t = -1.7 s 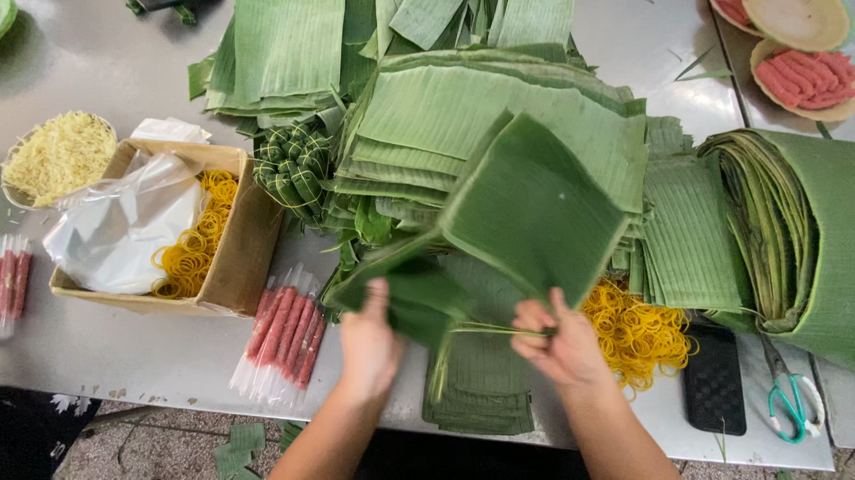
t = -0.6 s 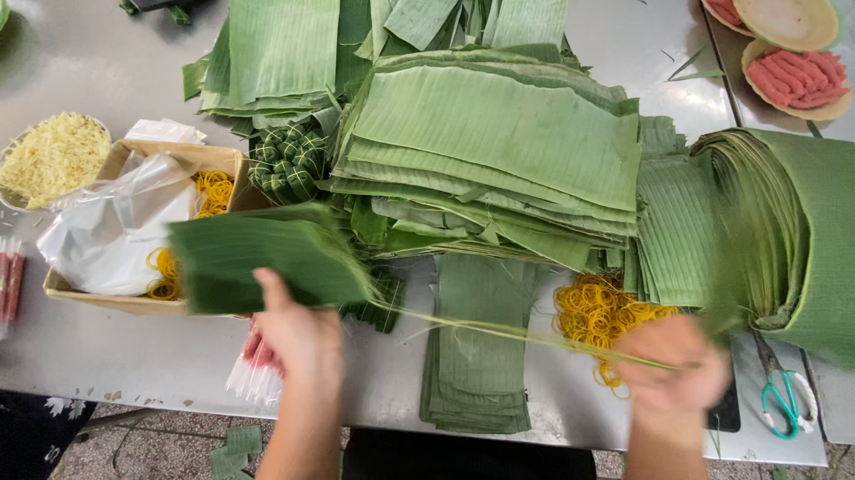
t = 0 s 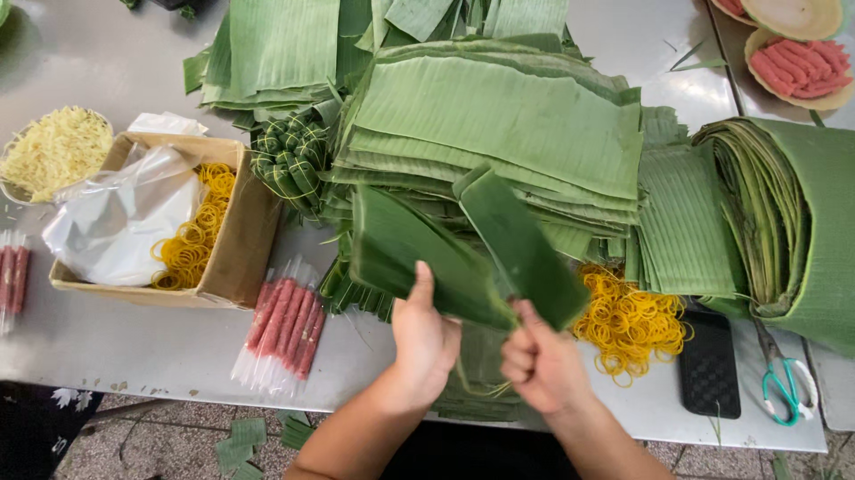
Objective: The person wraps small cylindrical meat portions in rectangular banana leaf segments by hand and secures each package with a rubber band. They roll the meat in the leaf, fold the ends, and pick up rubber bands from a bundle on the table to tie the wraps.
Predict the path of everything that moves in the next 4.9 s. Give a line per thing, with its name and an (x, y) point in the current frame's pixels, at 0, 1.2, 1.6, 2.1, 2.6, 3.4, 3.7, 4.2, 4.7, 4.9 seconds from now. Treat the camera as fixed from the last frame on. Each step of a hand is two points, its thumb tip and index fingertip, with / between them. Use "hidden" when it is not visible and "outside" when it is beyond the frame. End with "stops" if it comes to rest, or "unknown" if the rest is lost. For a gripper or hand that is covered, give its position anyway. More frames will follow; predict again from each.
banana leaf wrapper: (434, 260) (291, 289) (347, 308) (395, 327) (465, 329) (486, 357) (468, 376) (473, 360) (471, 329) (471, 329)
left hand: (407, 262)/(417, 249) (306, 267)/(326, 259) (373, 325)/(393, 289) (411, 340)/(422, 327) (455, 335)/(443, 315) (466, 344)/(485, 340) (485, 362)/(493, 356) (470, 393)/(474, 365) (294, 313)/(281, 312) (281, 317)/(270, 322)
right hand: (534, 313)/(521, 313) (647, 376)/(649, 393) (554, 419)/(551, 389) (475, 390)/(471, 343) (510, 381)/(510, 348) (509, 356)/(499, 340) (482, 399)/(486, 365) (499, 348)/(492, 335) (472, 360)/(456, 339) (466, 362)/(453, 338)

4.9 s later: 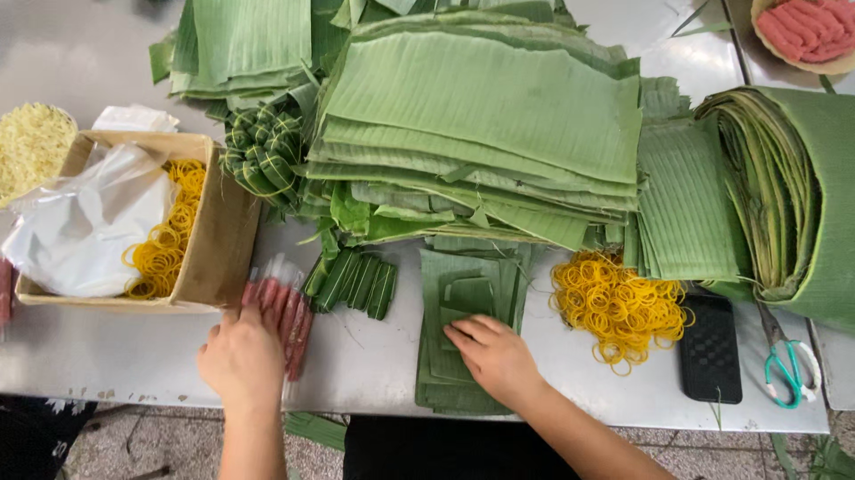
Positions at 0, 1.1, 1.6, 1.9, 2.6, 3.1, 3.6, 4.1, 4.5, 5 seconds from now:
banana leaf wrapper: (466, 320) (468, 319) (465, 320) (465, 320) (459, 303) (460, 342) (461, 329) (467, 305) (461, 287) (481, 343)
left hand: (265, 311)/(254, 316) (434, 325)/(440, 333) (452, 339)/(438, 325) (459, 331)/(453, 319) (454, 346)/(456, 331) (435, 391)/(450, 374) (461, 321)/(459, 310) (462, 317)/(457, 306) (456, 300)/(453, 278) (488, 359)/(491, 333)
right hand: (461, 355)/(447, 331) (493, 330)/(499, 333) (473, 343)/(479, 327) (477, 338)/(474, 319) (482, 316)/(470, 291) (479, 367)/(472, 333) (479, 347)/(476, 322) (476, 331)/(474, 314) (478, 308)/(466, 285) (510, 338)/(503, 313)

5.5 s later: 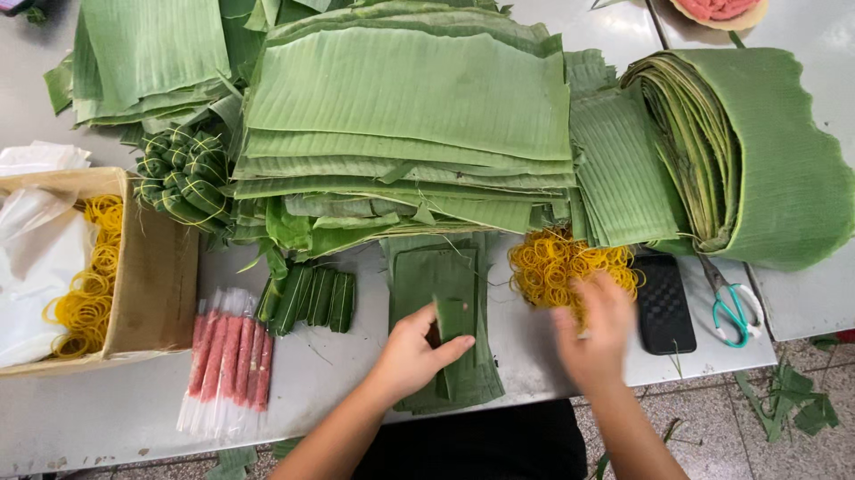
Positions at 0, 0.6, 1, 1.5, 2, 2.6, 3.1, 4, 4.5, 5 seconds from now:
banana leaf wrapper: (454, 333) (458, 341) (442, 365) (446, 361) (449, 356) (449, 354) (456, 346) (432, 326) (428, 354) (446, 325)
yellow rubber band: hidden hidden hidden hidden hidden hidden (555, 288) (428, 326) (428, 357) (441, 329)
left hand: (468, 343)/(463, 317) (442, 391)/(441, 294) (433, 367)/(447, 302) (427, 349)/(470, 345) (455, 381)/(463, 323) (465, 396)/(441, 309) (468, 390)/(451, 300) (425, 368)/(438, 289) (455, 370)/(402, 336) (460, 371)/(433, 278)
right hand: (554, 312)/(574, 285) (462, 392)/(451, 313) (436, 387)/(422, 344) (430, 366)/(430, 344) (475, 334)/(471, 324) (556, 254)/(564, 249) (555, 283)/(555, 277) (436, 374)/(440, 363) (475, 327)/(447, 298) (460, 363)/(444, 315)

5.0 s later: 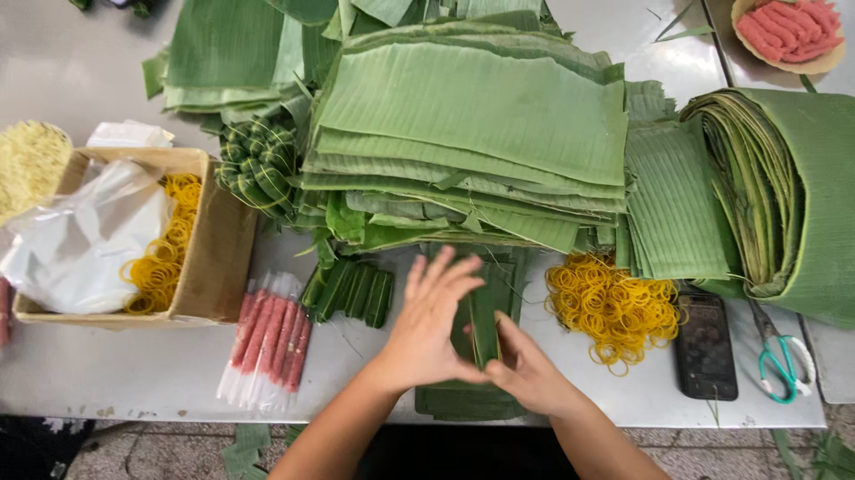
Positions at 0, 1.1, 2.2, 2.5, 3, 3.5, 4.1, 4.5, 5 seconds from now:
banana leaf wrapper: (482, 327) (377, 299) hidden hidden hidden hidden hidden hidden (380, 294)
banana leaf wrapper: (472, 109) (488, 105) (494, 175) (499, 214) (497, 222) (482, 231) (463, 228) (460, 250) (152, 439)
left hand: (492, 372)/(478, 278) (394, 333)/(380, 290) (344, 271)/(411, 241) (364, 263)/(408, 242) (407, 296)/(423, 283) (408, 290)/(422, 272) (366, 284)/(384, 264) (407, 299)/(423, 282) (142, 429)/(136, 404)
right hand: (492, 366)/(478, 318) (473, 137)/(482, 133) (536, 243)/(523, 227) (556, 267)/(536, 250) (515, 278)/(498, 272) (471, 313)/(464, 293) (474, 331)/(471, 311) (528, 261)/(518, 269) (557, 200)/(519, 204)

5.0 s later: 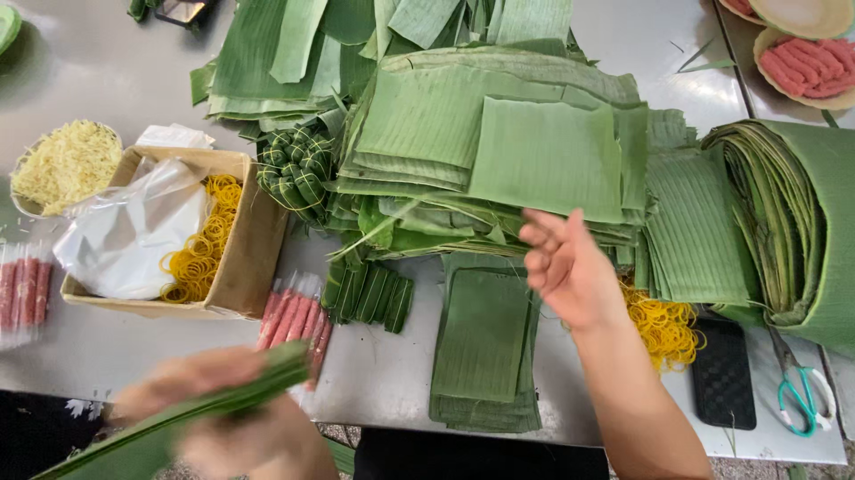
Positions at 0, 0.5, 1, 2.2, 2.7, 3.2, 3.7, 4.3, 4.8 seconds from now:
banana leaf wrapper: (187, 420) (469, 373) (483, 384) (484, 327) (480, 332) (485, 327) (488, 331) (480, 310) (484, 350)
pink meat stick in plastic: hidden hidden hidden (397, 335) (475, 338) (481, 333) hidden hidden hidden
left hand: (180, 409)/(176, 385) (440, 328)/(476, 339) (490, 397)/(482, 391) (404, 352)/(399, 336) (444, 324)/(443, 337) (467, 364)/(467, 329) (483, 346)/(483, 325) (471, 399)/(477, 371) (470, 368)/(474, 355)
right hand: (572, 217)/(535, 220) (485, 419)/(454, 386) (485, 367)/(495, 360) (471, 366)/(467, 336) (510, 342)/(516, 358) (493, 369)/(494, 339) (498, 344)/(498, 319) (494, 331)/(493, 307) (496, 375)/(495, 344)

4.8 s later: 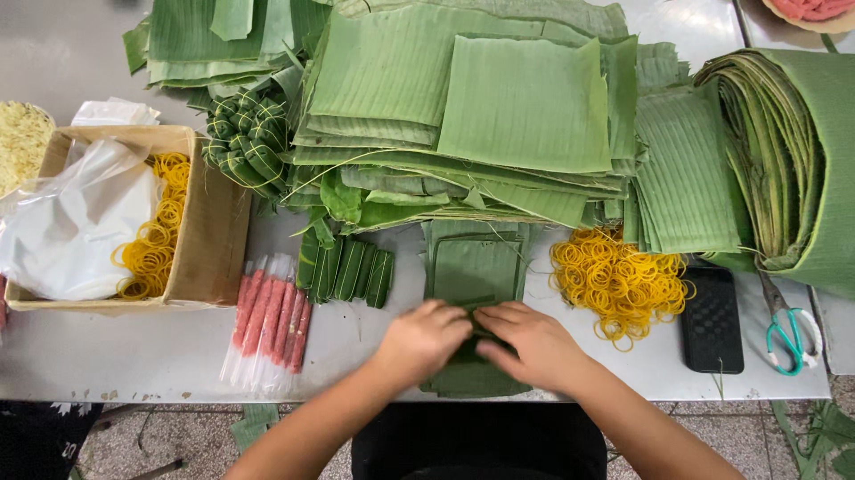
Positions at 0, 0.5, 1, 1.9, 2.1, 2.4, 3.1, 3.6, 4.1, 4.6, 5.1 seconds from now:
banana leaf wrapper: (473, 324) (477, 314) (472, 295) (470, 310) (476, 313) (492, 324) (497, 354) (503, 363) (515, 372) (488, 336) (492, 343)
yellow rubber band: hidden hidden hidden hidden hidden hidden hidden hidden hidden (634, 274) (601, 292)
left hand: (459, 343)/(462, 330) (471, 327)/(468, 306) (465, 304)/(464, 286) (467, 310)/(474, 280) (475, 315)/(481, 285) (476, 378)/(481, 271) (465, 344)/(512, 335) (492, 405)/(496, 313) (513, 414)/(514, 320) (499, 382)/(489, 293) (496, 392)/(489, 300)
right hand: (485, 349)/(484, 317) (479, 335)/(482, 307) (481, 313)/(477, 288) (488, 313)/(484, 262) (483, 361)/(476, 306) (493, 375)/(492, 299) (486, 353)/(484, 340) (507, 321)/(494, 315) (521, 331)/(517, 330) (633, 278)/(639, 270) (603, 303)/(600, 286)

